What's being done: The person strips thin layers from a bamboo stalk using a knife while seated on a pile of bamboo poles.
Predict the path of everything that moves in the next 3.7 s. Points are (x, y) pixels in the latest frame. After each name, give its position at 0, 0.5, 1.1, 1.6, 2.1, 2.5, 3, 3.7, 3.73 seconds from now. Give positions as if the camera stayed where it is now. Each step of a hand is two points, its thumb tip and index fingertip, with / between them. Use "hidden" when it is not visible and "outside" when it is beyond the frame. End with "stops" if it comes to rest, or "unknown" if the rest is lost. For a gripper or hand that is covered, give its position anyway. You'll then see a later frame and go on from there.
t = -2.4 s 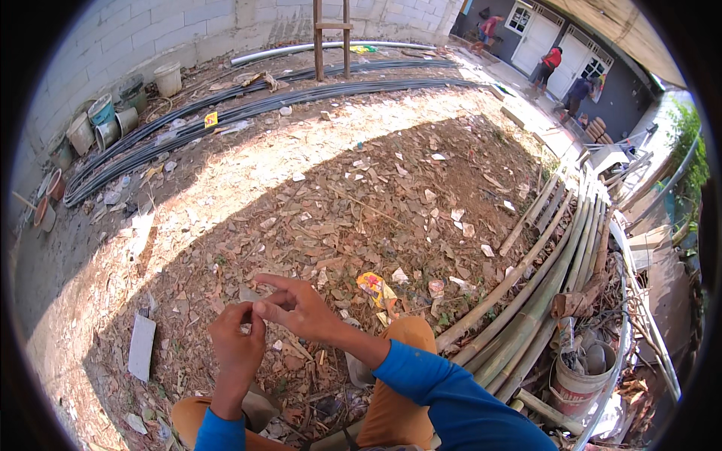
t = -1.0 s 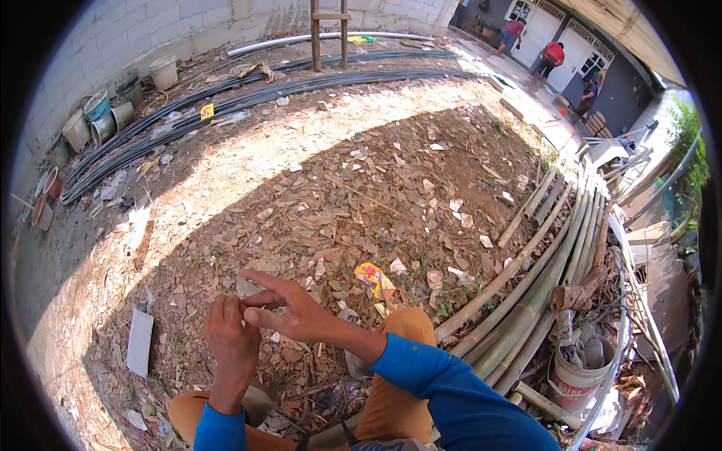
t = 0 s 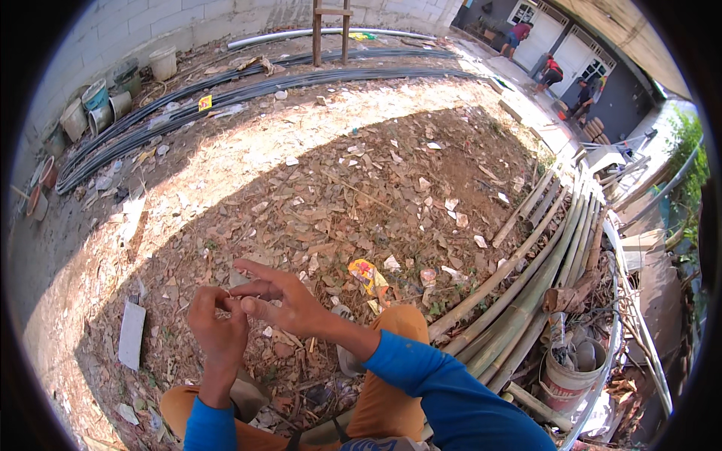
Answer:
left hand: (237, 295)/(226, 297) (244, 290)/(239, 288) (244, 285)/(237, 281) (236, 286)/(234, 281) (237, 288)/(232, 281) (236, 292)/(230, 286) stops
right hand: (245, 304)/(240, 259) (269, 268)/(260, 238) unknown

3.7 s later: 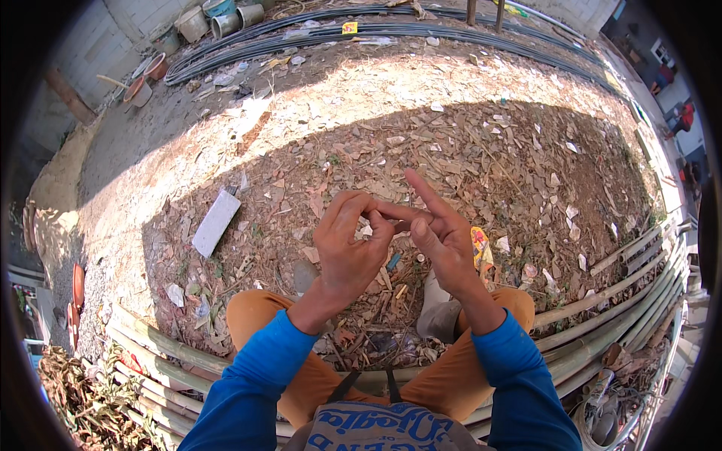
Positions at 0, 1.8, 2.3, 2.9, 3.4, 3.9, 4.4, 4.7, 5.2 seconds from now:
left hand: (376, 209)/(376, 201) (376, 211)/(376, 203) (377, 211)/(376, 203) (375, 211)/(375, 204) (376, 210)/(376, 204) (375, 209)/(375, 205) (378, 211)/(375, 206) (385, 210)/(384, 201) (390, 212)/(394, 197)

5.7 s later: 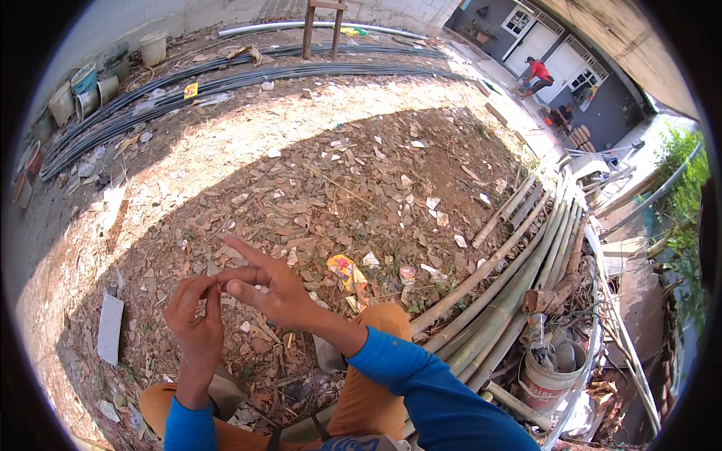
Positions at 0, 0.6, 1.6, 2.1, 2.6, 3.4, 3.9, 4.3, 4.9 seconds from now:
left hand: (213, 286)/(213, 280) (201, 281)/(199, 277) (176, 279)/(175, 266) (177, 292)/(176, 268) (179, 295)/(175, 268) (188, 286)/(192, 267) (195, 278)/(197, 271) (198, 276)/(202, 272) (207, 278)/(208, 272)
right hand: (230, 285)/(228, 237) (221, 313)/(218, 243) (220, 345)/(188, 289) (223, 354)/(184, 296) (223, 357)/(184, 297) (220, 344)/(192, 281) (233, 274)/(244, 221) (246, 262)/(249, 221) (267, 253)/(271, 210)

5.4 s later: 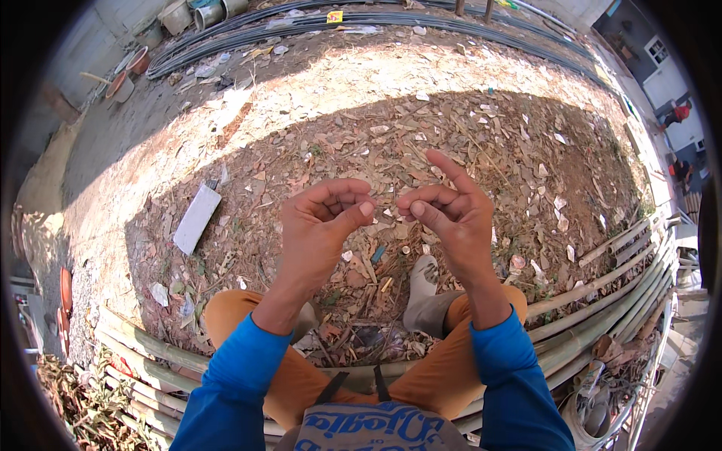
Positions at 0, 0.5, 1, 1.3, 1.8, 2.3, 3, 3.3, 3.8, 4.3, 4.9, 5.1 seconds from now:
left hand: (369, 205)/(368, 187) (368, 206)/(372, 191) (372, 211)/(373, 197) (368, 212)/(373, 200) (380, 220)/(385, 209) (387, 221)/(388, 206) (368, 205)/(370, 194) (371, 208)/(373, 198) (364, 208)/(365, 201) (356, 212)/(359, 206) (368, 209)/(368, 205) (373, 212)/(373, 208)
right hand: (416, 204)/(430, 155) (405, 213)/(415, 162) (406, 213)/(414, 164) (406, 214)/(411, 165) (398, 217)/(410, 164) (402, 217)/(419, 159) (402, 211)/(421, 158) (403, 212)/(420, 160) (397, 220)/(413, 162) (397, 244)/(400, 165) (399, 218)/(413, 160) (403, 213)/(412, 162)

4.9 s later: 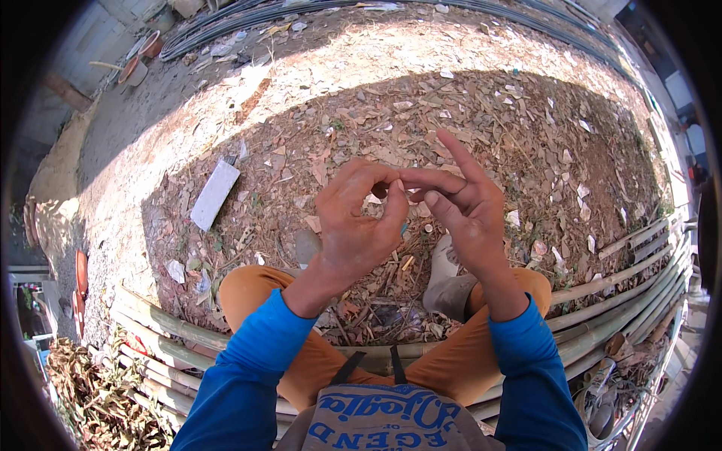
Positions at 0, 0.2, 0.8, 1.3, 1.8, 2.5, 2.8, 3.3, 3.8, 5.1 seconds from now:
left hand: (397, 182)/(396, 178) (401, 186)/(402, 182) (406, 178)/(398, 184) (418, 194)/(416, 186) (415, 194)/(414, 186) (409, 181)/(409, 181) (394, 169)/(401, 171) (415, 193)/(414, 169) (411, 191)/(412, 173) (385, 175)/(389, 150)
right hand: (428, 193)/(443, 133) (433, 189)/(442, 135) (434, 190)/(440, 139) (435, 188)/(441, 141) (435, 188)/(443, 141) (434, 190)/(444, 137) (440, 186)/(441, 139) (437, 186)/(438, 140) (437, 189)/(436, 142) (490, 161)/(439, 138)

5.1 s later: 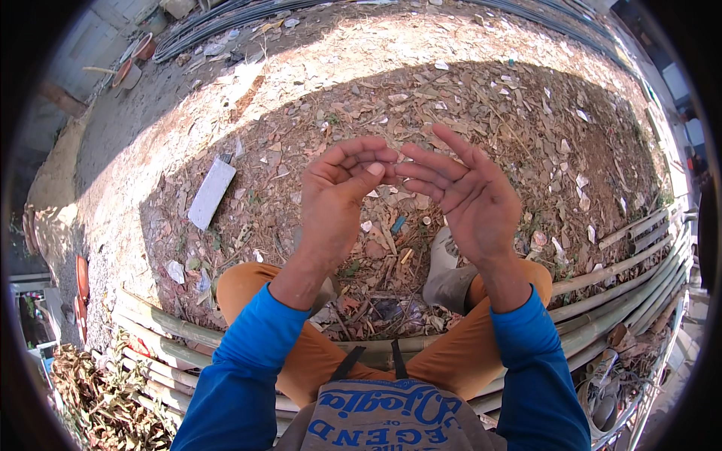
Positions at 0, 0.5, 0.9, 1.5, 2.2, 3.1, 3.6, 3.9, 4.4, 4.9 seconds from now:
left hand: (378, 167)/(382, 142) (289, 128)/(373, 116) (267, 130)/(375, 99) (301, 138)/(421, 122) (334, 166)/(408, 140) (435, 241)/(414, 144) (453, 189)/(438, 106) (407, 190)/(400, 142) (381, 185)/(373, 143) (347, 186)/(336, 156)
right hand: (485, 150)/(432, 129) (513, 140)/(456, 106) (525, 139)/(472, 98) (415, 204)/(439, 137) (405, 197)/(419, 128) (390, 195)/(406, 141) (402, 149)/(413, 103) (424, 113)/(446, 91) (444, 111)/(454, 99) (421, 145)/(423, 129)

